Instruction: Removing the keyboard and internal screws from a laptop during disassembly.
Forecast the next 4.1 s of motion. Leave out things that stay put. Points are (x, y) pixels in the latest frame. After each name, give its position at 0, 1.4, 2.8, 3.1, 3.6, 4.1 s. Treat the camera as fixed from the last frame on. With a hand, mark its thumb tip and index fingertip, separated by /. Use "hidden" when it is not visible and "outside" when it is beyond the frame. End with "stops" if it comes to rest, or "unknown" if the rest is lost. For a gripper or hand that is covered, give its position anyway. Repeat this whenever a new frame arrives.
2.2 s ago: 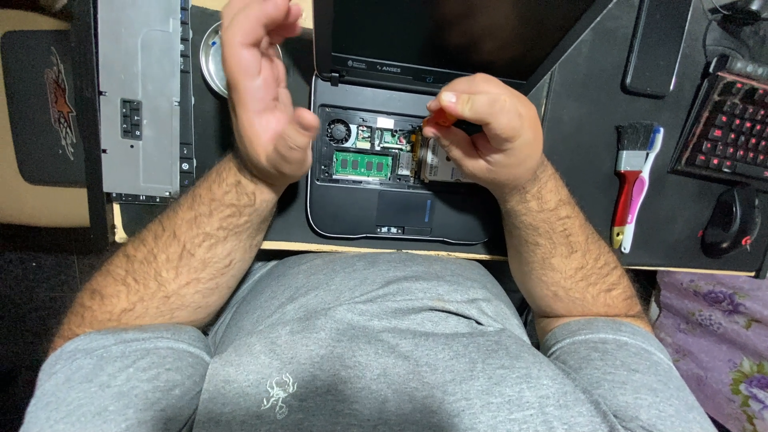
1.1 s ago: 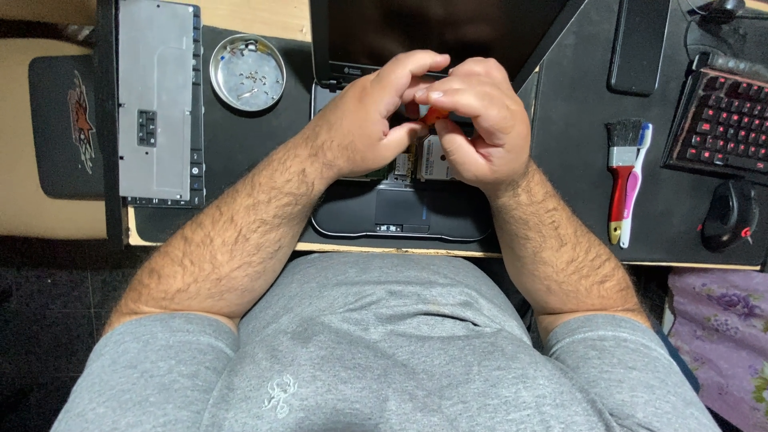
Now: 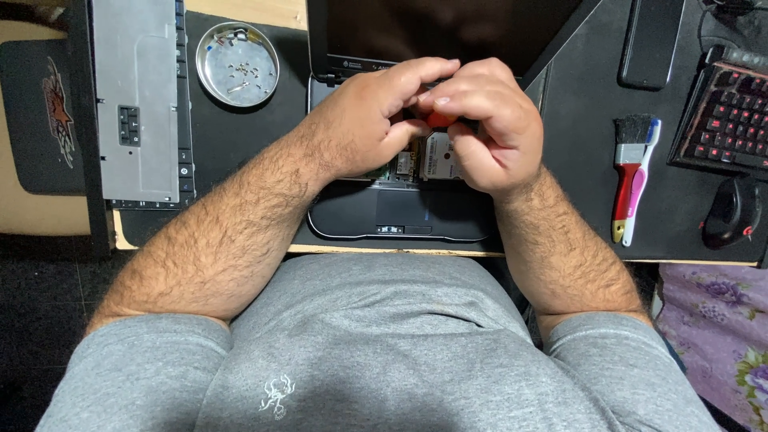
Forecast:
left hand: (421, 130)/(453, 64) (424, 138)/(455, 70) (400, 94)/(418, 68) (396, 102)/(416, 86) (395, 113)/(414, 96) (395, 113)/(414, 96)
right hand: (455, 117)/(439, 109) (431, 125)/(433, 102) (451, 111)/(453, 88) (431, 115)/(436, 100) stops

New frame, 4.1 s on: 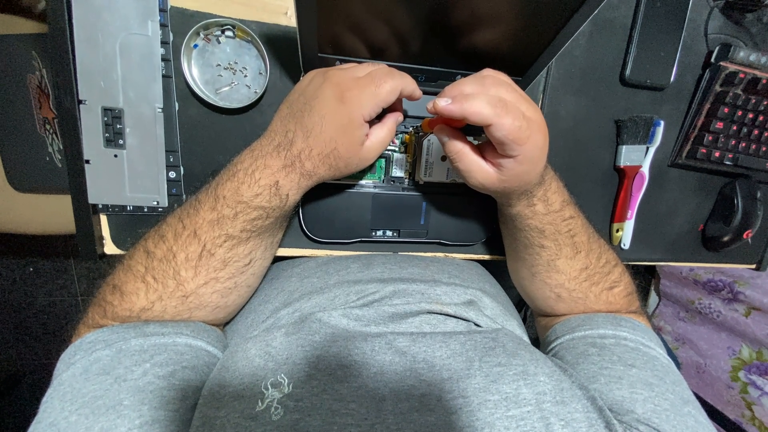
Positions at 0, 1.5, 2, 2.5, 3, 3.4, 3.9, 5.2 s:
red and orange screwdriver: (439, 124) (444, 126) (442, 130) (430, 157) (425, 169) (424, 170) (423, 176) (446, 135)
left hand: (392, 115)/(412, 98) (391, 115)/(413, 100) (388, 124)/(413, 107) (392, 130)/(408, 117) (394, 137)/(406, 119) (394, 142)/(405, 120) (400, 151)/(402, 150) (404, 152)/(400, 142)
right hand: (433, 122)/(437, 108) (448, 124)/(446, 111) (443, 128)/(441, 114) (427, 155)/(422, 144) (422, 164)/(416, 158) (419, 168)/(415, 160) (420, 173)/(414, 170) (446, 129)/(451, 119)

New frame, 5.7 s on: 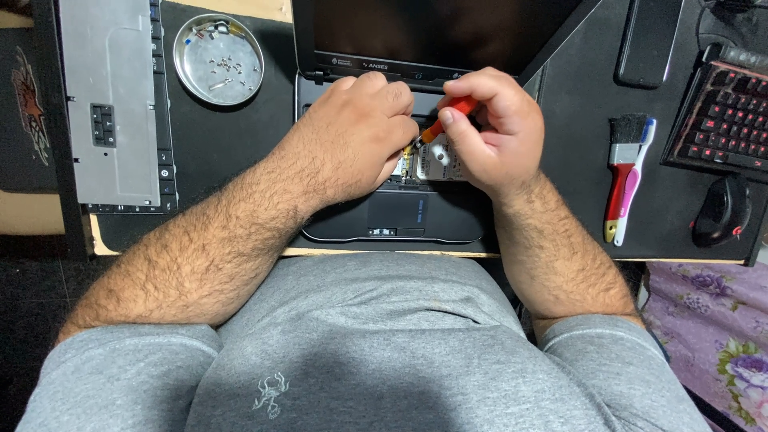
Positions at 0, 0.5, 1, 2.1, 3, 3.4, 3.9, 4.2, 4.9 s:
red and orange screwdriver: (444, 120) (448, 115) (445, 119) (443, 118) (449, 169) (447, 180) (456, 177) (454, 177) (468, 179)
left hand: (398, 148)/(398, 137) (396, 146)/(398, 138) (399, 143)/(397, 138) (396, 139)/(394, 142) (400, 144)/(396, 145) (402, 147)/(400, 143) (401, 149)/(399, 143) (407, 151)/(398, 148) (415, 147)/(409, 154)
right hand: (444, 106)/(448, 90) (455, 93)/(460, 73) (451, 102)/(456, 86) (449, 96)/(454, 75) (451, 179)/(463, 176) (443, 183)/(456, 195) (451, 181)/(464, 193) (449, 184)/(461, 194) (463, 181)/(478, 199)

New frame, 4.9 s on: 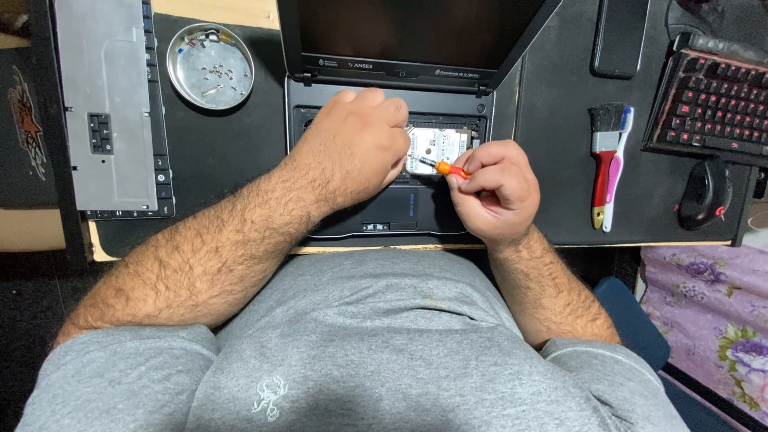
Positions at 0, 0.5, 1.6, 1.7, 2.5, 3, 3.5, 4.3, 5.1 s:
red and orange screwdriver: (454, 170) (457, 176) (460, 174) (459, 173) (460, 172) (462, 172) (463, 167) (463, 166) (424, 169)
left hand: (402, 143)/(396, 150) (399, 143)/(395, 148) (403, 152)/(393, 144) (405, 156)/(395, 147) (402, 146)/(396, 149) (399, 141)/(388, 150) (398, 135)/(393, 137) (380, 114)/(395, 112) (370, 149)/(387, 145)
right hand: (448, 172)/(464, 189) (458, 174)/(477, 191) (458, 173)/(477, 190) (458, 173)/(478, 190) (459, 173)/(478, 188) (459, 173)/(478, 188) (465, 170)/(482, 183) (470, 171)/(480, 179) (424, 174)/(437, 159)

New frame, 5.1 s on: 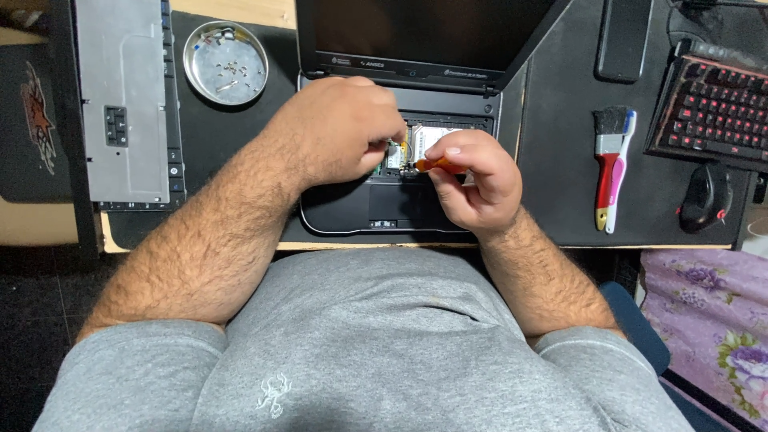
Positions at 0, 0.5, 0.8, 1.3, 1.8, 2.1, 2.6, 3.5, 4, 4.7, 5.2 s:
red and orange screwdriver: (436, 164) (430, 167) (430, 167) (424, 169) (412, 170) (416, 171) (416, 172) (425, 169) (425, 168) (429, 165) (431, 164)
left hand: (381, 146)/(397, 143) (387, 158)/(380, 150) (388, 157)/(384, 148) (390, 158)/(384, 144) (390, 162)/(384, 146) (391, 167)/(386, 149) (391, 166)/(393, 145) (392, 165)/(392, 145) (393, 166)/(388, 146) (395, 164)/(389, 146) (399, 160)/(387, 146)
right hand: (435, 170)/(448, 155) (431, 170)/(437, 159) (432, 170)/(436, 161) (426, 179)/(426, 162) (431, 175)/(417, 164) (418, 191)/(422, 172) (415, 189)/(420, 171) (429, 174)/(434, 158) (439, 174)/(439, 167) (442, 168)/(442, 160) (442, 165)/(444, 159)

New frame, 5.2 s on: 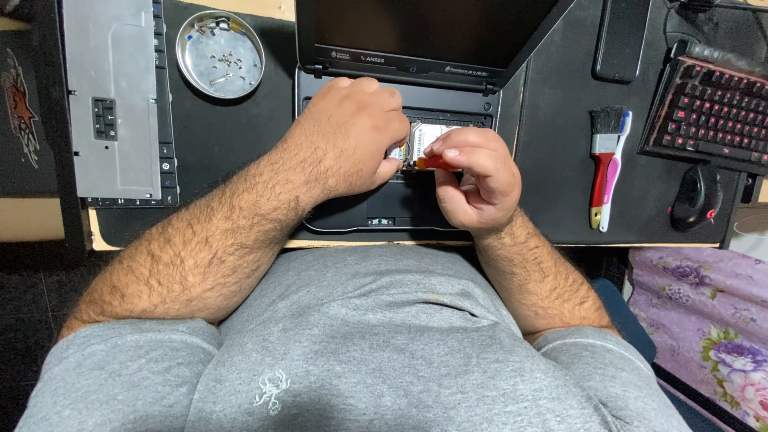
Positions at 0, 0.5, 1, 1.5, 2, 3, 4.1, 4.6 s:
red and orange screwdriver: (432, 162) (433, 159) (434, 160) (437, 158) (437, 158) (442, 159) (450, 158) (452, 159)
left hand: (398, 157)/(386, 143) (394, 157)/(387, 142) (402, 159)/(387, 143) (396, 160)/(386, 145) (404, 166)/(393, 138) (414, 162)/(400, 138) (122, 8)/(100, 19) (136, 3)/(100, 12)
right hand: (443, 163)/(446, 158) (445, 162)/(447, 154) (447, 161)/(448, 155) (449, 160)/(452, 155) (451, 161)/(455, 153) (442, 162)/(455, 152) (459, 165)/(461, 147) (461, 164)/(464, 146)

